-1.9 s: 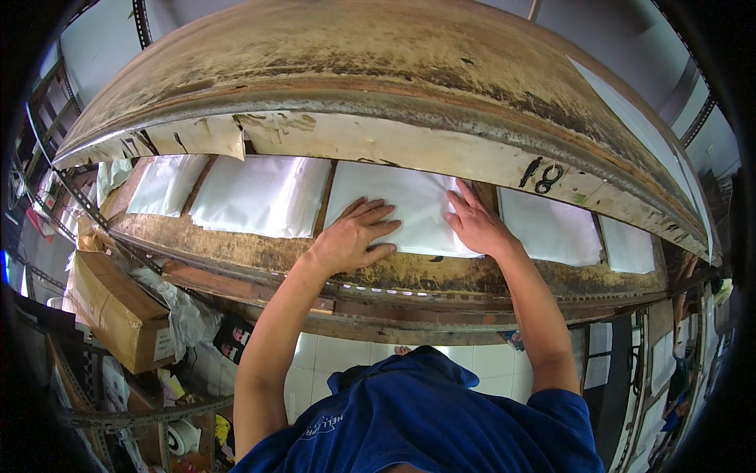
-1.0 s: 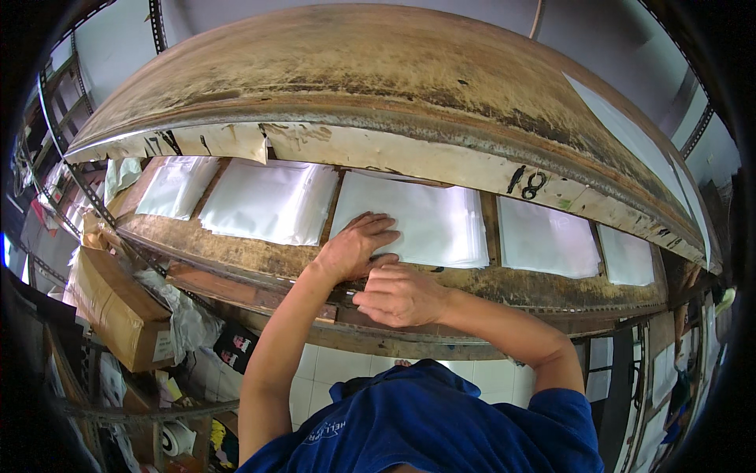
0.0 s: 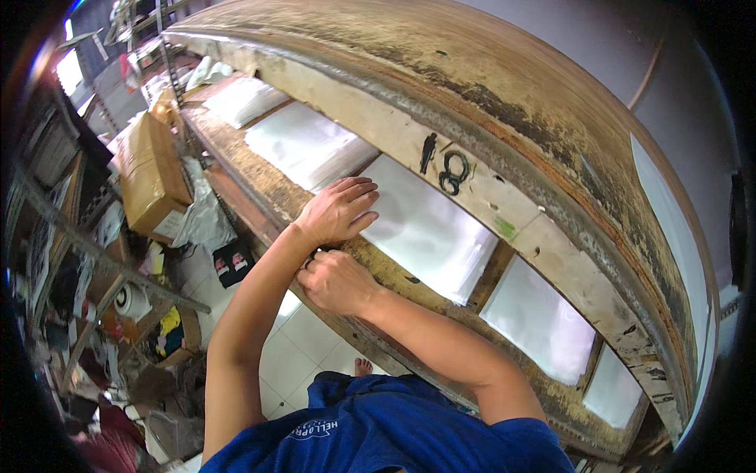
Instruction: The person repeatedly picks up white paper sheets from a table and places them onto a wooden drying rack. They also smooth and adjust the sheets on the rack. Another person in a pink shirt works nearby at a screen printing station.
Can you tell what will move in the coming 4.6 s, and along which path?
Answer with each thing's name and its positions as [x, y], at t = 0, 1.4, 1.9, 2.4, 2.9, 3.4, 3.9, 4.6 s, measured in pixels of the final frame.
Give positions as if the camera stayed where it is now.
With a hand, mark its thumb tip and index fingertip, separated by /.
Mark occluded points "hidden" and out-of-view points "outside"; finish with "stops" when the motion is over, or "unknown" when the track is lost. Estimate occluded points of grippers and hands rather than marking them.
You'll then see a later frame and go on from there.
left hand: [372, 217]/[371, 199] outside outside [421, 468]/[416, 465] [423, 470]/[420, 468] [420, 470]/[416, 469] outside outside
right hand: [310, 285]/[312, 280] [294, 229]/[297, 216] unknown

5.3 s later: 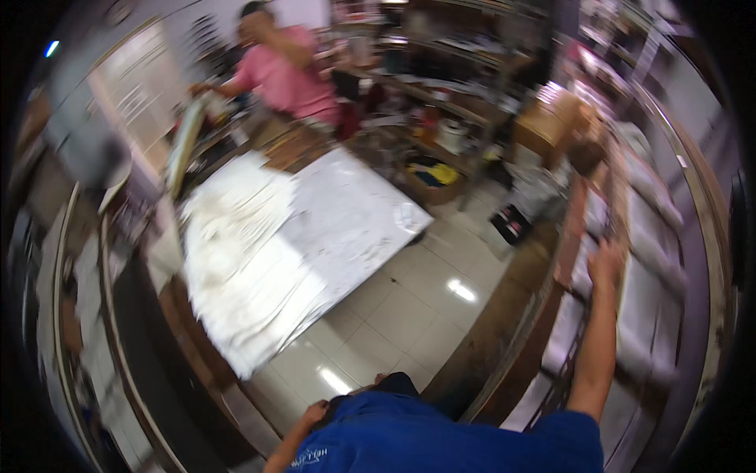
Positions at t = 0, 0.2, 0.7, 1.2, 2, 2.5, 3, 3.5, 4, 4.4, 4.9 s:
left hand: [331, 405]/[329, 404] [337, 407]/[335, 406] [340, 404]/[337, 402] [340, 399]/[338, 399] stops
right hand: [594, 257]/[604, 241] [595, 252]/[606, 239] [595, 253]/[604, 239] [596, 249]/[604, 239] [594, 253]/[604, 241] [595, 253]/[603, 243] [595, 252]/[604, 241] [593, 252]/[603, 240] [604, 244]/[616, 229] [603, 245]/[614, 229] [598, 251]/[609, 239]

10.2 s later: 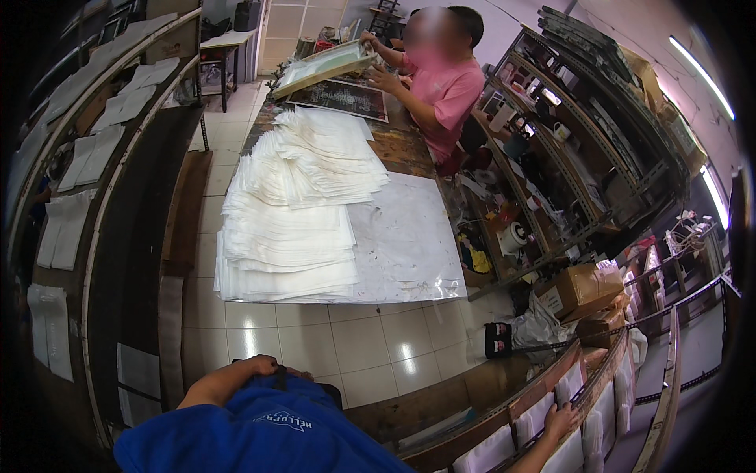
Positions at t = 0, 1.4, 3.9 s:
right hand: [555, 408]/[568, 405] [556, 409]/[569, 405] [565, 365]/[579, 357]

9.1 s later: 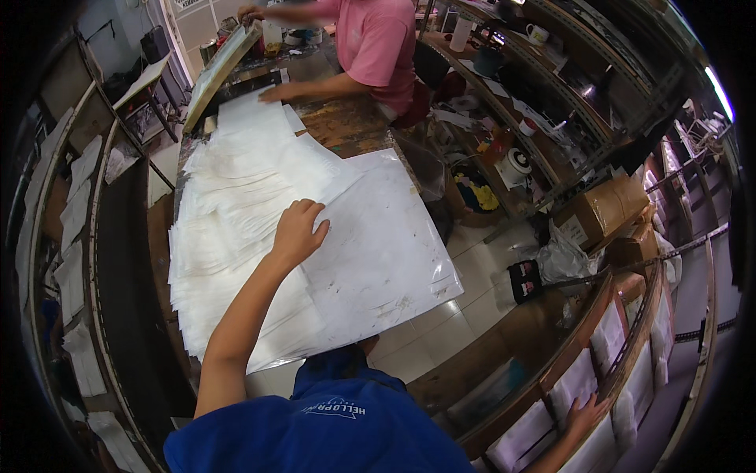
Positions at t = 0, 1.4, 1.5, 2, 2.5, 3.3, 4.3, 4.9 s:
white sheet with printed logo: [321, 177] [430, 272] [437, 283] [454, 280] [478, 312] [588, 463] [574, 464] [598, 450]
left hand: [321, 222]/[319, 209] [441, 306]/[454, 311] [431, 286]/[443, 278] [418, 249]/[441, 250] [410, 240]/[425, 245] [452, 260]/[457, 268] [447, 272]/[451, 279] [447, 270]/[451, 276]
right hand: [580, 403]/[597, 396] [472, 292]/[470, 288] [481, 309]/[481, 304] [482, 336]/[483, 332] [502, 347]/[500, 339] outside outside [588, 450]/[589, 453]

